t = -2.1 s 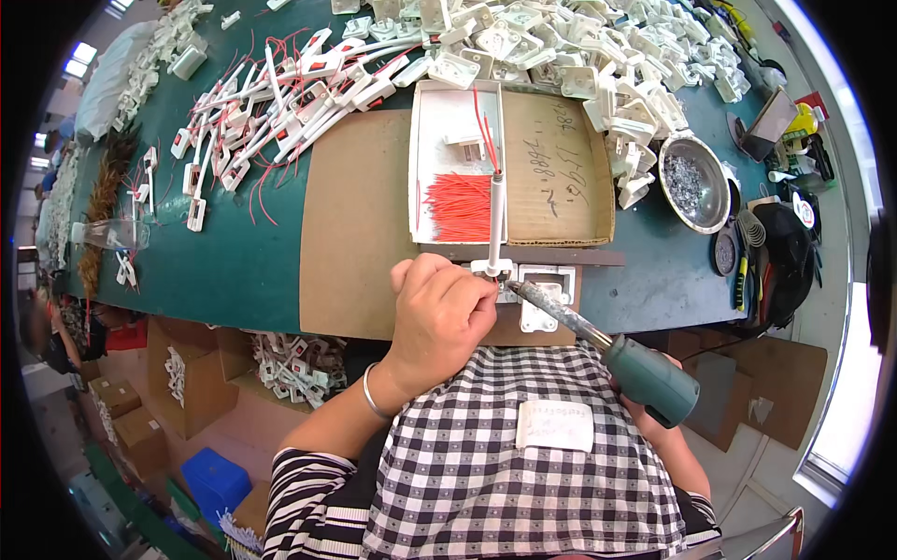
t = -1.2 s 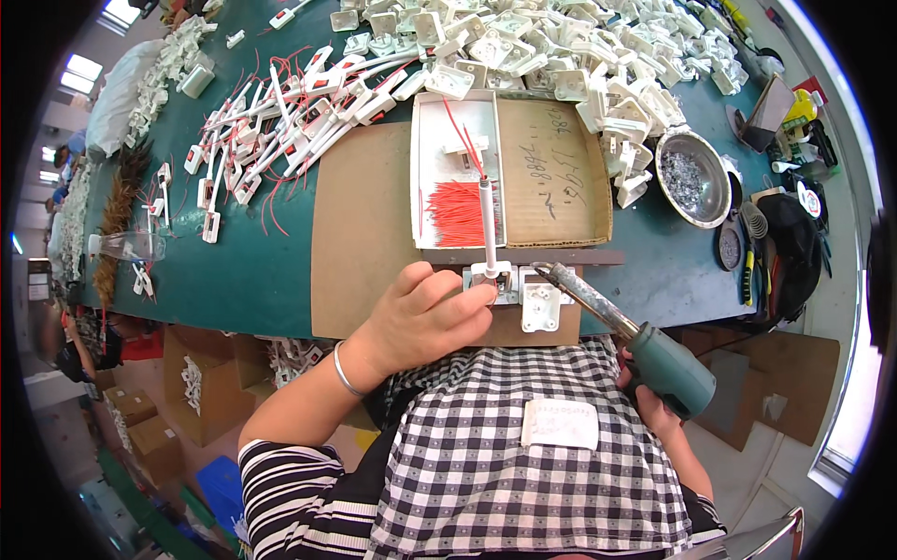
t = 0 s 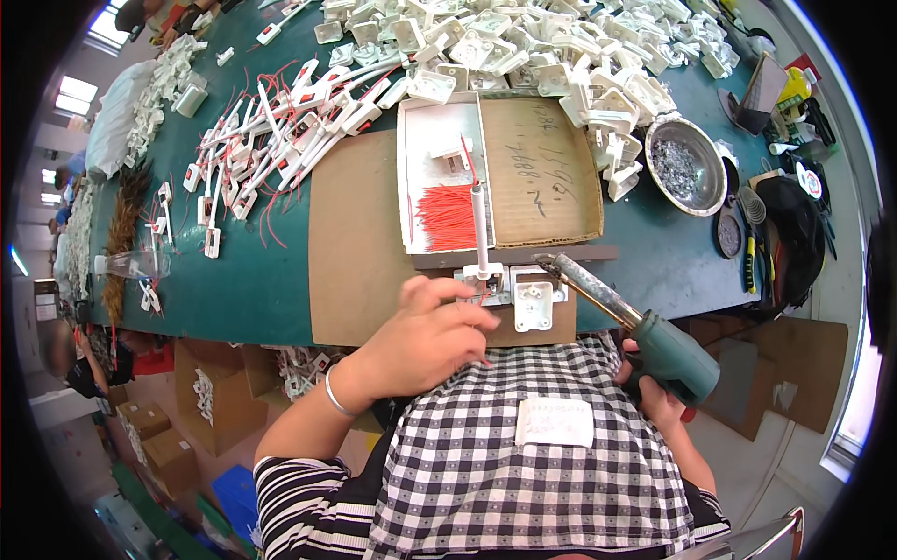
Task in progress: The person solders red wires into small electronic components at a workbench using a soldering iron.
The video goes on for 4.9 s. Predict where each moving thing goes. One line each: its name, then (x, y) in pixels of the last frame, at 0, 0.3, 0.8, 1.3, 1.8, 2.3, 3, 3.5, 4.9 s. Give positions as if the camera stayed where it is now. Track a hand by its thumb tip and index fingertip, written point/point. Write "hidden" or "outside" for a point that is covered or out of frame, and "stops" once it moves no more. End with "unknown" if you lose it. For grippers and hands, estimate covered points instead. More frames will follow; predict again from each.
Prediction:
green soldering gun: (655, 339) (660, 352) (640, 371) (627, 371) (623, 371) (623, 371) (630, 373) (651, 363) (626, 361)
short red wire: (479, 298) (505, 303) hidden hidden hidden hidden hidden (513, 310) (497, 322)
left hand: (474, 357)/(472, 355) (496, 310)/(501, 307) (506, 319)/(513, 312) stops
right hand: (636, 383)/(630, 340) (639, 391)/(635, 347) (623, 386)/(621, 367) (615, 394)/(615, 367) (613, 399)/(617, 358) (610, 400)/(617, 363) (623, 410)/(624, 361) (630, 383)/(630, 357) (611, 379)/(614, 351)

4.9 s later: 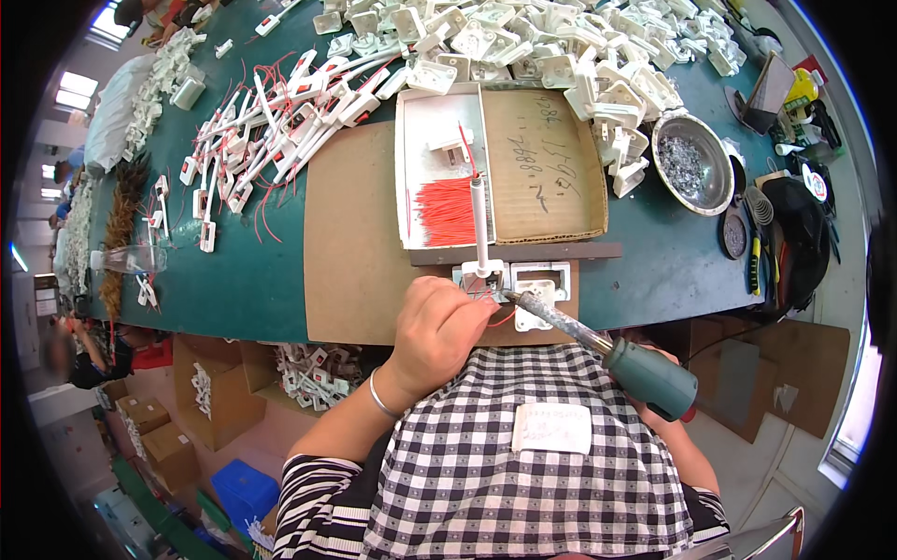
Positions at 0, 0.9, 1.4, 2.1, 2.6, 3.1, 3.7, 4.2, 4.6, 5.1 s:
green soldering gun: (629, 363) (616, 363) (613, 365) (630, 364) (631, 361) (634, 359) (638, 358) (648, 375) (642, 379) (640, 378)
white lamp stem with switch housing: (481, 234) (481, 234) (481, 234) (481, 234) (481, 234) (481, 234) (481, 234) (495, 224) (498, 220) (499, 218)
left hand: (488, 308)/(486, 308) (485, 312)/(484, 310) (482, 313)/(487, 307) (483, 314)/(487, 307) (472, 317)/(463, 312) (473, 302)/(470, 297) (496, 312)/(497, 306) (514, 308)/(517, 305) stops
right hand: (614, 381)/(617, 352) (603, 406)/(617, 356) (604, 406)/(619, 357) (613, 389)/(620, 352) (610, 384)/(618, 352) unknown

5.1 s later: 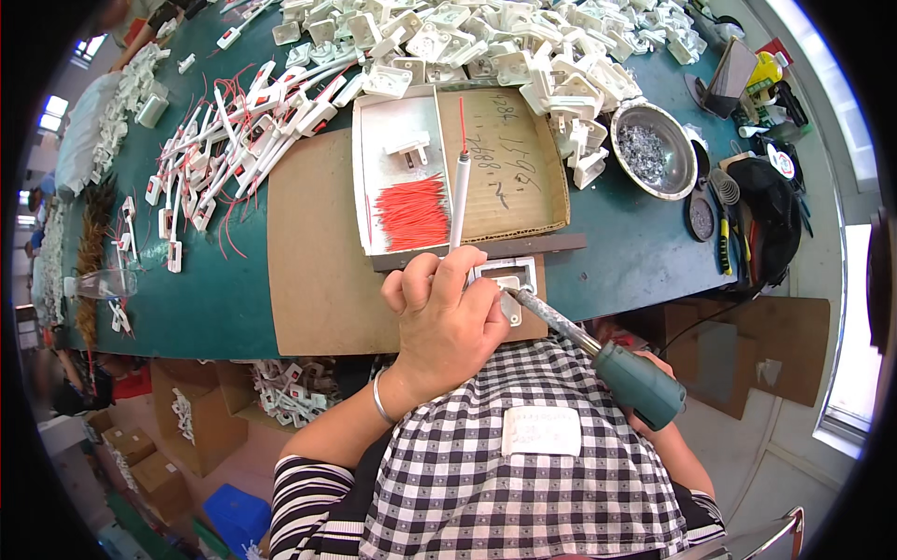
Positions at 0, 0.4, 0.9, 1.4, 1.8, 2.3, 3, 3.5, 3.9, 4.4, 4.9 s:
green soldering gun: (617, 367) (615, 368) (621, 372) (643, 366) (664, 342) (670, 320) (695, 322) (674, 315) (678, 309) (690, 291) (692, 279)
white lamp stem with switch housing: (458, 217) (459, 217) (460, 216) (458, 214) (456, 219) (180, 302) hidden hidden hidden hidden hidden
white square plug base: (506, 301) (506, 301) (506, 301) (506, 301) (501, 301) (268, 314) hidden hidden hidden hidden hidden
white square plug base: (406, 146) (406, 146) (406, 146) (406, 146) (406, 146) (406, 146) (403, 151) (478, 296) (507, 306) stops
left hand: (484, 303)/(487, 303) (485, 302)/(487, 301) (484, 302)/(486, 303) (486, 299)/(483, 301) (493, 327)/(494, 275) (293, 340)/(247, 300) (379, 169)/(374, 152) (473, 322)/(477, 280) (492, 329)/(518, 286) stops
right hand: (601, 395)/(611, 366) (603, 398)/(620, 360) (609, 404)/(620, 366) (617, 387)/(617, 366) (639, 374)/(637, 339) (648, 355)/(643, 316) (669, 354)/(665, 316) (651, 351)/(647, 310) (650, 351)/(649, 312) (665, 335)/(661, 292) (671, 323)/(664, 284)

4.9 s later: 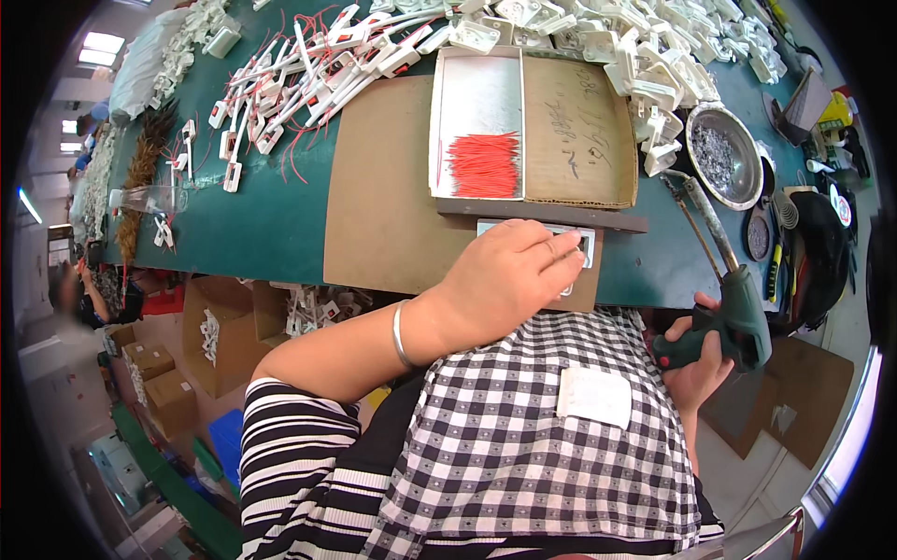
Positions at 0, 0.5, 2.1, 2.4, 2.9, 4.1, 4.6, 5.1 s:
green soldering gun: (739, 294) (741, 289) (730, 294) (728, 291) (729, 288) (741, 275) (739, 286) (729, 298)
white lamp stem with switch housing: hidden (281, 110) (485, 181) (525, 191) (515, 185) stops
left hand: (548, 294)/(578, 254) (324, 91)/(321, 81) (495, 170)/(468, 104) (525, 202)/(526, 138) (507, 262)/(531, 249) (116, 161)/(106, 162) (406, 241)/(427, 233) (507, 280)/(524, 277)
right hand: (711, 332)/(712, 292) (714, 329)/(717, 293) (705, 327)/(700, 297) (703, 327)/(697, 298) (703, 324)/(697, 296) (720, 308)/(721, 279) (714, 320)/(716, 287) (702, 335)/(701, 303)

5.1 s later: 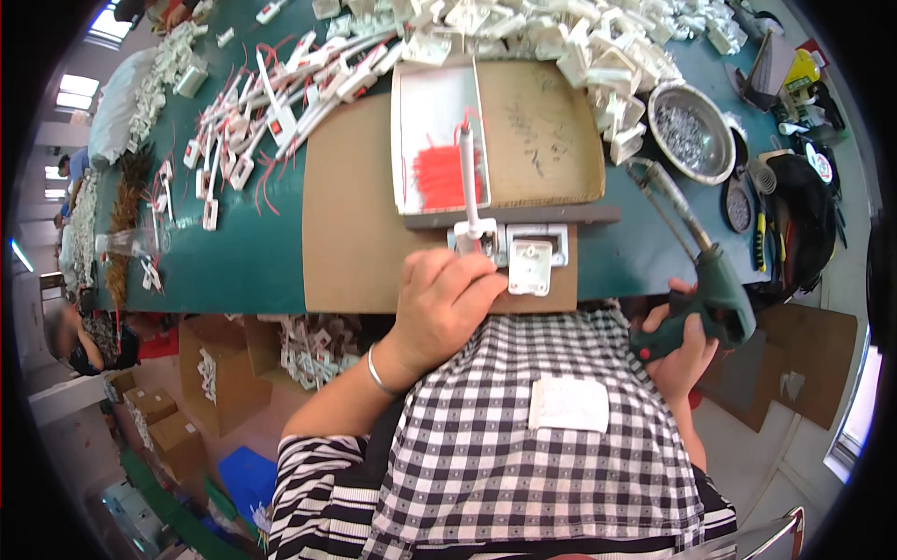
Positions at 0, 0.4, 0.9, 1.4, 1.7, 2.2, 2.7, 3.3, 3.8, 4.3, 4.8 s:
green soldering gun: (716, 273) (658, 328) (637, 330) (631, 329) (627, 329) (635, 330) (638, 330) (673, 313) (689, 311) (681, 308) (674, 307)
left hand: (482, 289)/(498, 283) (476, 273)/(473, 267) (473, 271)/(469, 269) (474, 273)/(470, 268) (475, 273)/(469, 269) (476, 273)/(470, 269) (476, 273)/(471, 270) (465, 260)/(455, 254) (451, 153)/(451, 154) (454, 157)/(457, 158) (451, 155)/(456, 147)
right hand: (693, 315)/(687, 283) (633, 358)/(629, 323) (616, 360)/(617, 336) (612, 357)/(612, 334) (612, 357)/(613, 337) (613, 358)/(620, 327) (615, 360)/(619, 332) (647, 352)/(637, 306) (661, 348)/(649, 306) (657, 347)/(647, 304) (653, 349)/(642, 301)

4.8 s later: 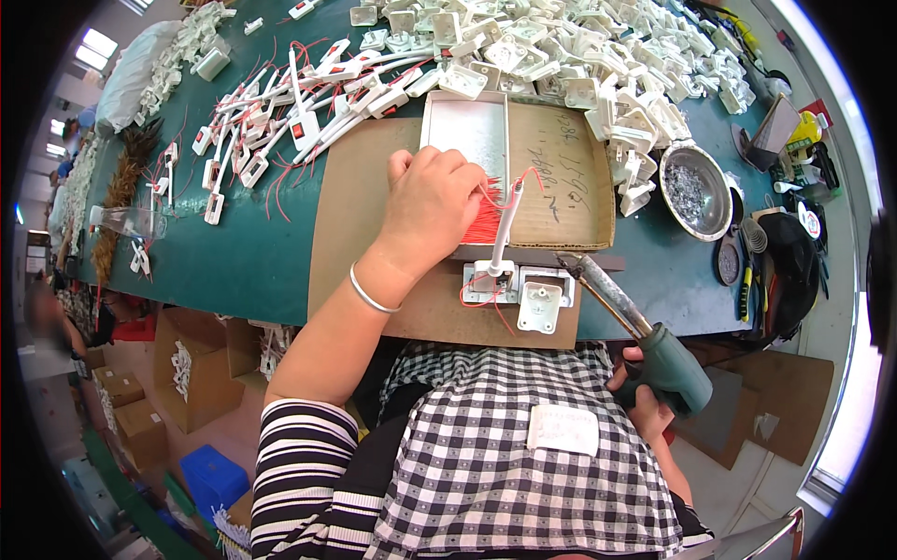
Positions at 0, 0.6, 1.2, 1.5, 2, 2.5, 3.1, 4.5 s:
green soldering gun: (663, 350) (642, 358) (622, 372) (617, 370) (619, 375) (616, 373) (630, 370) (650, 397)
short red wire: (484, 193) (496, 296) (496, 293) (497, 294) (497, 292) (497, 292) (496, 293) hidden
left hand: (472, 190)/(478, 183) (483, 304)/(490, 299) (490, 305)/(491, 301) (491, 305)/(492, 302) (489, 304)/(492, 302) (488, 305)/(492, 303) (489, 304)/(492, 302) (523, 306)/(524, 306)
right hand: (642, 387)/(633, 344) (617, 394)/(615, 355) (602, 395)/(603, 373) (601, 391)/(601, 371) (601, 394)/(605, 369) (599, 395)/(602, 371) (612, 396)/(612, 368) (630, 420)/(635, 392)

